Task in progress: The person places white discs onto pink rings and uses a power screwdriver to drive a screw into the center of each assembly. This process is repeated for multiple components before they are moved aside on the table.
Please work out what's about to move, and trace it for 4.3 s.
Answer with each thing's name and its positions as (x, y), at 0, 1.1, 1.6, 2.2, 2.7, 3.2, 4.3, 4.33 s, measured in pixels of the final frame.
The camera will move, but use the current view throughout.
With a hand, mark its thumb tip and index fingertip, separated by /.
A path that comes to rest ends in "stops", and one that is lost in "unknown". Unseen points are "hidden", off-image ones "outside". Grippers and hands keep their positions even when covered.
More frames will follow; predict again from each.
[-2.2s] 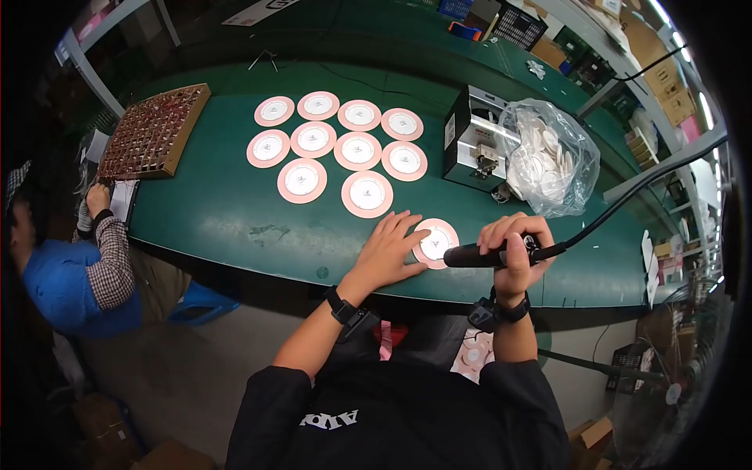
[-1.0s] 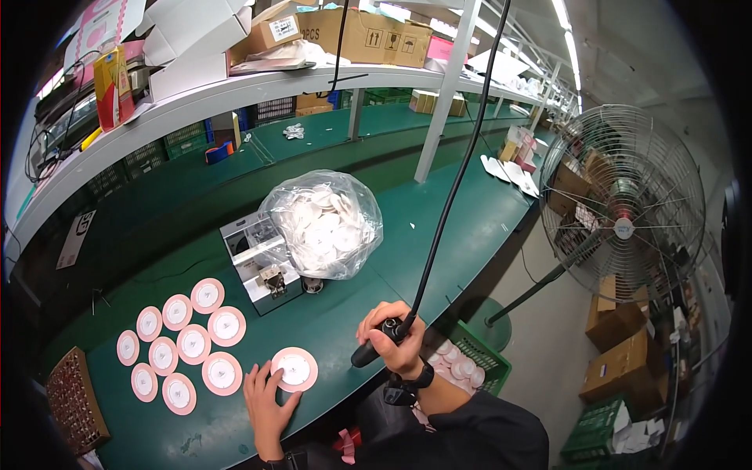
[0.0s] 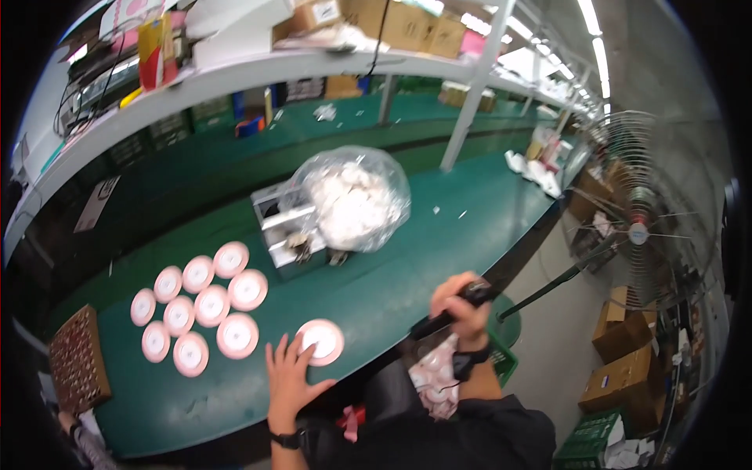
black power screwdriver: (452, 311) (400, 297) (341, 201) (340, 275) (338, 291) (343, 262) (345, 286) (345, 286)
pink ring with white disc: (236, 335) (253, 333) (286, 324) (303, 326) (303, 326) (303, 324) stops
left hand: (334, 383)/(313, 347) (272, 351)/(260, 335) (306, 346)/(303, 330) (318, 347)/(317, 332) stops
right hand: (447, 302)/(453, 295) (399, 286)/(401, 273) (313, 208)/(318, 188) (313, 287)/(316, 263) (309, 308)/(317, 292) (313, 275)/(314, 249) (316, 301)/(324, 287) (316, 302)/(324, 288)

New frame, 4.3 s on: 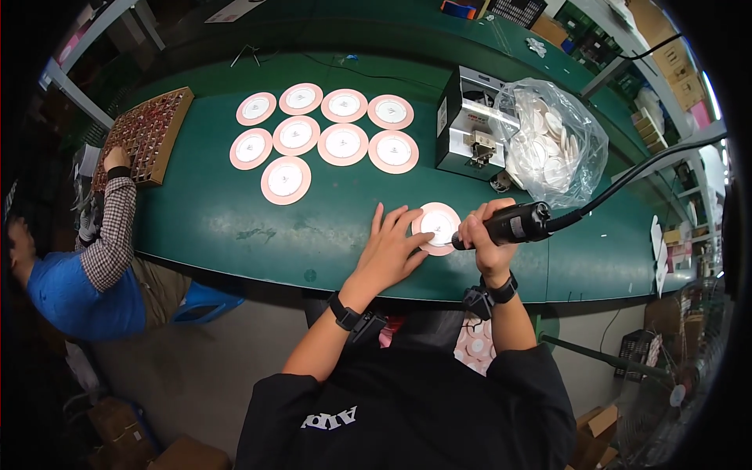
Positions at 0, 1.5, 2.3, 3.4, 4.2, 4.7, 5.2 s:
black power screwdriver: (508, 227) (527, 208) (561, 118) (512, 178) (597, 295) (554, 117) (532, 217)
pink ring with white disc: (394, 152) (394, 152) (394, 152) (394, 152) (392, 153) (429, 212) (433, 229)
pink ring with white disc: (343, 143) (343, 143) (343, 143) (343, 143) (339, 146) (377, 195) (385, 203)
left hand: (423, 255)/(430, 238) (433, 258)/(443, 239) (431, 255)/(437, 241) (433, 256)/(439, 238) (407, 185)/(400, 153) (420, 246)/(422, 216) (420, 258)/(428, 236)
right hand: (469, 219)/(486, 212) (498, 197)/(511, 186) (529, 101)/(538, 96) (478, 173)/(493, 172) (609, 277)/(623, 256) (529, 102)/(544, 94) (504, 202)/(518, 187)

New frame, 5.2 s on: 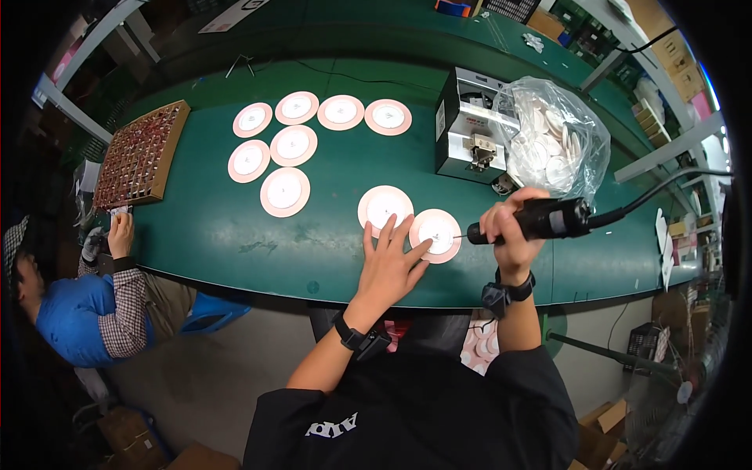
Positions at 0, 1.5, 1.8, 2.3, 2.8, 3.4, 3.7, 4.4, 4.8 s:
black power screwdriver: (535, 222) (546, 133) (517, 188) (513, 188) (548, 117) (491, 195) (484, 192) (551, 120) (515, 230)
right hand: (506, 208)/(520, 191) (515, 120)/(527, 114) (485, 178)/(498, 163) (477, 181)/(493, 178) (525, 104)/(537, 96) (452, 193)/(465, 177) (444, 192)/(460, 183) (525, 108)/(534, 104) (482, 222)/(496, 209)

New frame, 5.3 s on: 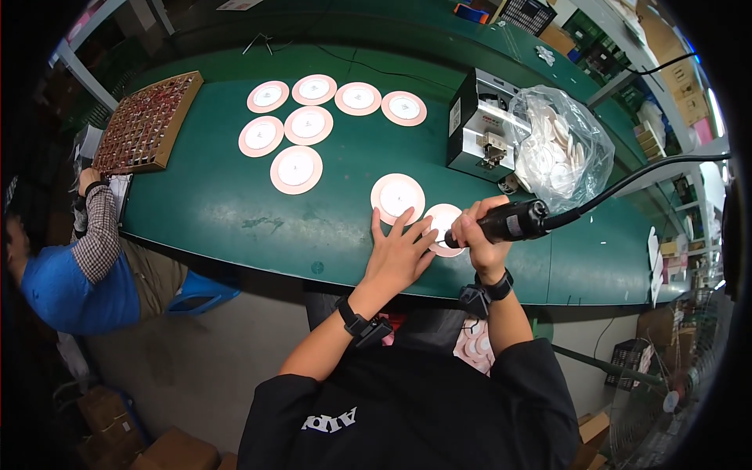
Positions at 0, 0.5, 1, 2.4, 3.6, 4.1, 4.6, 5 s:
black power screwdriver: (503, 224) (531, 241) (529, 243) (502, 224) (595, 213) (556, 120) (509, 206) (505, 205)
pink ring with white disc: (397, 199) (397, 200) (397, 200) (398, 200) (399, 198) (428, 205) stops
left hand: (430, 255)/(435, 232) (434, 257)/(435, 236) (433, 259)/(430, 252) (433, 264)/(436, 236) (409, 221)/(408, 202) (418, 235)/(427, 221) (426, 241)/(431, 227) (430, 241)/(433, 225)
right hand: (461, 218)/(478, 211) (505, 230)/(519, 209) (506, 233)/(517, 214) (460, 216)/(478, 210) (583, 194)/(599, 183) (527, 115)/(538, 114) (475, 196)/(491, 186) (464, 198)/(483, 193)

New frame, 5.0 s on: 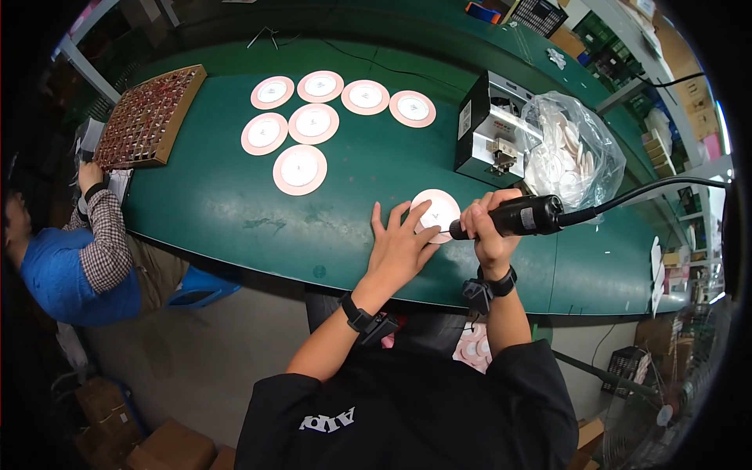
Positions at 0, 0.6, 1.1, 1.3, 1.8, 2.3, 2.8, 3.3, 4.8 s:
black power screwdriver: (512, 219) (567, 127) (533, 216) (526, 210) (517, 212) (575, 135) (532, 217) (524, 205) (513, 193)
pink ring with white disc: (435, 216) (439, 221) (438, 224) (438, 225) (438, 223) (440, 223) (440, 225) stops
right hand: (471, 209)/(491, 205) (552, 111)/(561, 110) (500, 201)/(513, 192) (494, 199)/(508, 193) (487, 202)/(500, 198) (554, 121)/(564, 121) (501, 204)/(514, 194) (489, 198)/(503, 194) (479, 186)/(495, 183)

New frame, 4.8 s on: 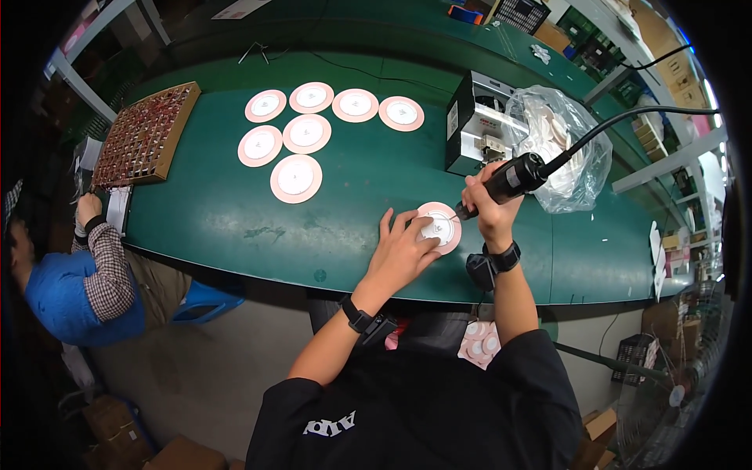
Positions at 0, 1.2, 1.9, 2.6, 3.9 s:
black power screwdriver: (503, 184) (556, 120) (507, 206) (512, 198) (544, 190)
pink ring with white disc: (296, 179) (401, 216) (422, 221) (423, 221) (437, 219)
left hand: (435, 257)/(434, 245) (394, 251)/(385, 221) (436, 252)/(435, 229) (430, 249)/(431, 232) (429, 246)/(435, 232)
right hand: (470, 180)/(485, 176) (531, 107)/(544, 105) (474, 201)/(488, 191) (481, 187)/(494, 180) (516, 177)/(526, 166)

